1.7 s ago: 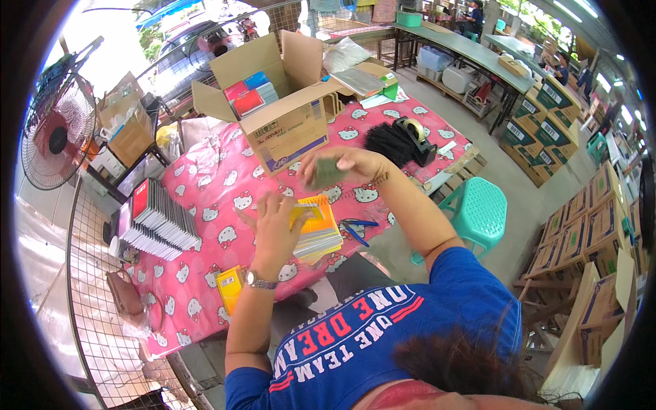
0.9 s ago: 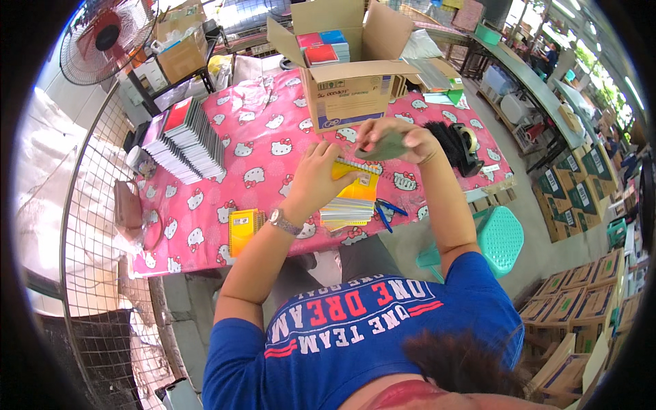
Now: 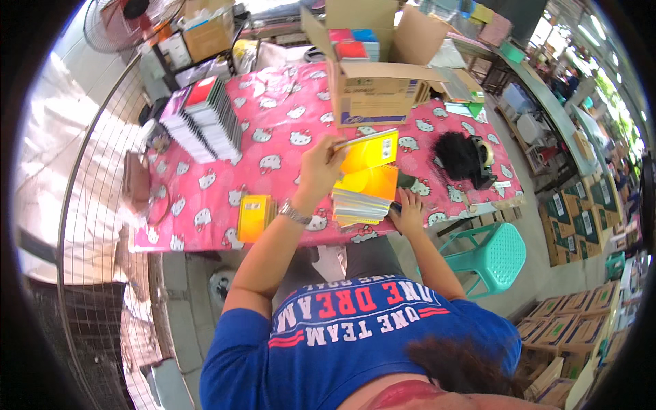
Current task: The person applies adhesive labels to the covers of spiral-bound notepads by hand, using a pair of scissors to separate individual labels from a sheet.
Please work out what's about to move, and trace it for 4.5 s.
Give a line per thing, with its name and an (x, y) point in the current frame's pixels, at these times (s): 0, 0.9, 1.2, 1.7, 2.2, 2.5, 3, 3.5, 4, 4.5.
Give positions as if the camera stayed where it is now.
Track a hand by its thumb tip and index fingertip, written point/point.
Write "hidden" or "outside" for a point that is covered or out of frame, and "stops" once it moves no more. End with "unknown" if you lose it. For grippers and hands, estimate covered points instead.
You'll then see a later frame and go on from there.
blue-handled pliers: (396, 208) (390, 183) (406, 208) (411, 212) stops
yellow-orange notepad: (368, 152) (370, 137) (261, 212) (269, 207) stops
yellow-orange notepad: (369, 181) (369, 181) (369, 181) (369, 181) (373, 175) (374, 171) (371, 168) (370, 164) (365, 160) (369, 158)
left hand: (353, 149)/(349, 141) (332, 151)/(335, 142) (267, 171)/(264, 167) (344, 165)/(345, 157) (389, 163)/(382, 169) (385, 162)/(379, 167) (381, 159)/(378, 160) (380, 160)/(378, 161) (370, 153)/(371, 152) (353, 146)/(357, 146)
right hand: (394, 207)/(404, 190) (384, 180)/(383, 163) (402, 204)/(408, 193) (439, 176)/(443, 172) (398, 206)/(404, 176) (393, 201)/(399, 175) (392, 201)/(401, 168) (394, 190)/(396, 176) (389, 198)/(395, 176) (392, 172)/(401, 159)

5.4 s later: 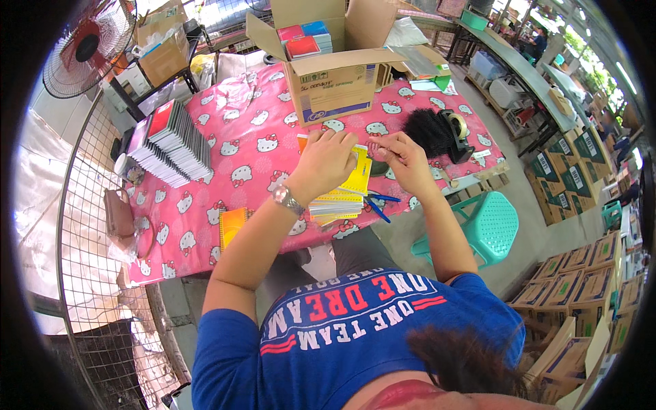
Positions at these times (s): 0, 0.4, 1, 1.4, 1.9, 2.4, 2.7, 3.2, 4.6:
dark green rubber pad: (378, 167) (378, 167) (380, 159) (381, 154) (383, 147) (387, 144) (391, 147) (368, 147) hidden
black spiral coil: (381, 147) (384, 157) (386, 174) (395, 179) (398, 185) (400, 174) (377, 166) (357, 158) (350, 142)
left hand: (355, 158)/(354, 144) (368, 160)/(355, 148) (354, 163)/(353, 150) (351, 163)/(341, 151) (361, 171)/(345, 154) (366, 168)/(353, 155) (361, 169)/(352, 159) (358, 167)/(346, 151) (329, 145)/(325, 140)
right hand: (382, 152)/(375, 138) (381, 157)/(373, 144) (375, 140)/(367, 129) (360, 151)/(370, 149) (395, 124)/(379, 128) (392, 128)/(384, 131) (397, 134)/(378, 134) (387, 143)/(369, 141) (360, 144)/(360, 138)

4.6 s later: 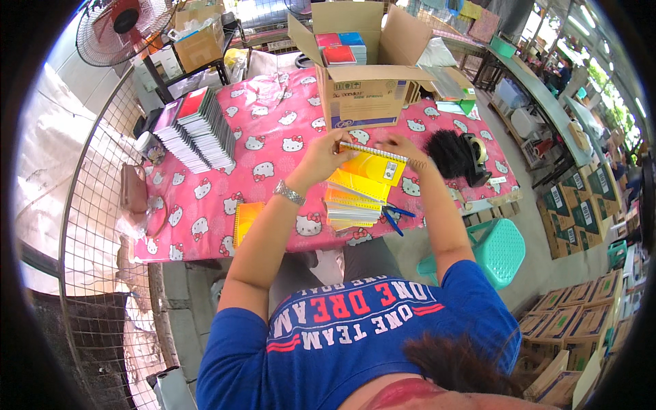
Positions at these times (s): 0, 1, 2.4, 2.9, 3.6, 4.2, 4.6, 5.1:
dark green rubber pad: hidden hidden (407, 184) (407, 184) (407, 184) (395, 183) (391, 172) (403, 158)
blue-handled pliers: (395, 216) (358, 175) (394, 215) stops
yellow-orange notepad: (373, 166) (371, 154) (252, 219) stops
yellow-orange notepad: (359, 184) (359, 184) (365, 178) (363, 168) (360, 175) (360, 175) (363, 178) (366, 175)
black spiral coil: hidden hidden hidden (406, 165) (406, 171) (386, 184) (379, 179) (377, 172)
left hand: (357, 153)/(353, 147) (344, 158)/(343, 152) (362, 203)/(369, 196) (384, 171)/(383, 159) (383, 176)/(385, 162) (375, 179)/(375, 168) (372, 183)/(366, 166) (374, 181)/(366, 161)
right hand: (384, 157)/(385, 151) (364, 186)/(368, 158) (441, 163)/(441, 161) (404, 169)/(402, 156) (403, 179)/(401, 159) (392, 190)/(403, 180) (406, 176)/(389, 161) (409, 170)/(386, 155)

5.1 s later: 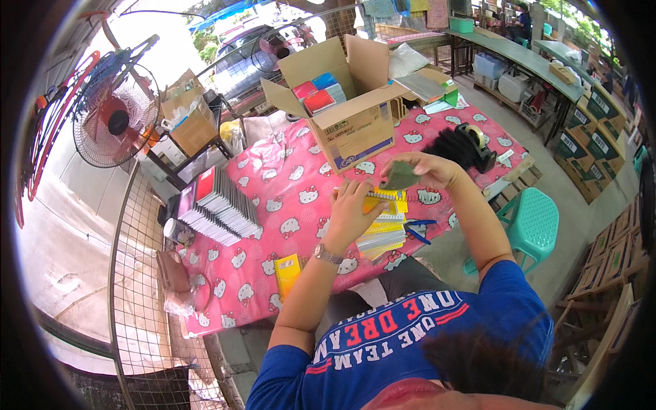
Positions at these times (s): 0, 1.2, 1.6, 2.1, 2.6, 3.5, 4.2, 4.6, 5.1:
dark green rubber pad: (400, 175) (393, 161) (420, 191) (420, 191) (420, 191) (420, 191) (420, 191) (416, 189) (412, 187)
blue-handled pliers: (416, 229) (416, 229) (415, 229) (368, 206) (413, 189) (428, 226) stops
yellow-orange notepad: (375, 202) (378, 192) (372, 183) (376, 182) (312, 204) (292, 263) stops
black spiral coil: (385, 196) (371, 182) (366, 172) (369, 175) (310, 204) hidden hidden hidden hidden
left hand: (386, 205)/(372, 190) (359, 191)/(353, 187) (349, 189)/(345, 185) (351, 195)/(350, 187) (292, 212)/(290, 204) (374, 228)/(381, 217) (375, 194)/(375, 185) (375, 196)/(371, 186) (383, 196)/(380, 181)
right hand: (410, 183)/(386, 178) (395, 174)/(397, 171) (415, 234)/(415, 215) (371, 220)/(371, 191) (402, 201)/(401, 185) (442, 179)/(439, 173) (398, 184)/(391, 176) (397, 188)/(389, 181) (393, 192)/(386, 174)

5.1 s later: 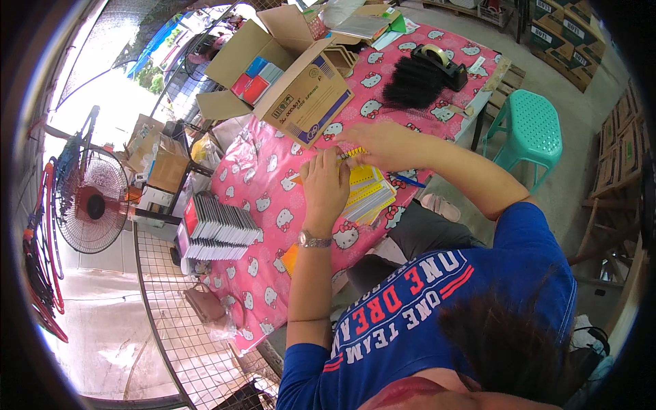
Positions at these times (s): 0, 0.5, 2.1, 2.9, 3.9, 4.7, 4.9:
dark green rubber pad: (386, 133) (382, 133) (357, 118) hidden (394, 141) stops
blue-handled pliers: (407, 179) (407, 179) (407, 179) (388, 141) (347, 161) (340, 174) (340, 176)
yellow-orange notepad: (336, 171) (349, 164) (343, 160) (329, 148) (332, 155) (334, 150) (334, 148)
black spiral coil: (355, 154) (368, 160) (335, 154) (317, 145) hidden (328, 143) (327, 142)
left hand: (348, 163)/(338, 148) (343, 166)/(334, 163) (328, 164)/(318, 162) (314, 163)/(310, 165) (311, 164)/(306, 174) (316, 168)/(312, 166) (314, 171)/(315, 166)
right hand: (354, 155)/(340, 139) (377, 140)/(378, 126) (357, 135)/(356, 131) (389, 156)/(391, 125) (354, 178)/(347, 146) (351, 187)/(337, 160) (349, 187)/(333, 163)

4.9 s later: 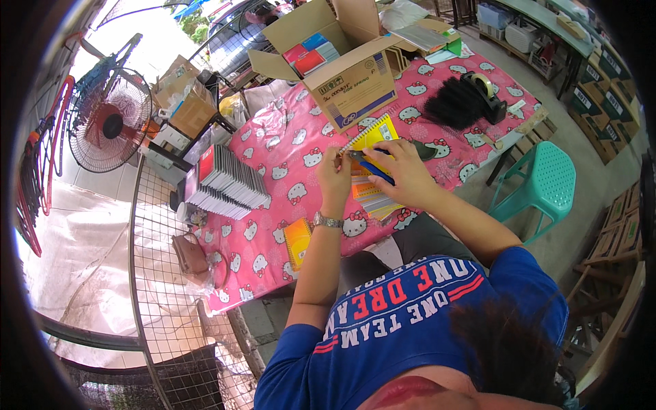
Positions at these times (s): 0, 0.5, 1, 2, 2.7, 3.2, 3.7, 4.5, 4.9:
blue-handled pliers: (373, 165) (410, 147) (423, 183) stops
yellow-orange notepad: (373, 138) (306, 185) (295, 238) stops
left hand: (343, 155)/(346, 151) (293, 207)/(291, 202) (324, 216)/(317, 207) (380, 152)/(377, 143) (383, 152)/(378, 143) (384, 156)/(380, 148) stops
right hand: (375, 179)/(368, 152) (408, 160)/(406, 139) (434, 127)/(436, 121) (401, 147)/(392, 138) (402, 154)/(391, 141) (397, 151)/(392, 143) (395, 160)/(388, 151) (400, 157)/(389, 151) (403, 156)/(390, 147)

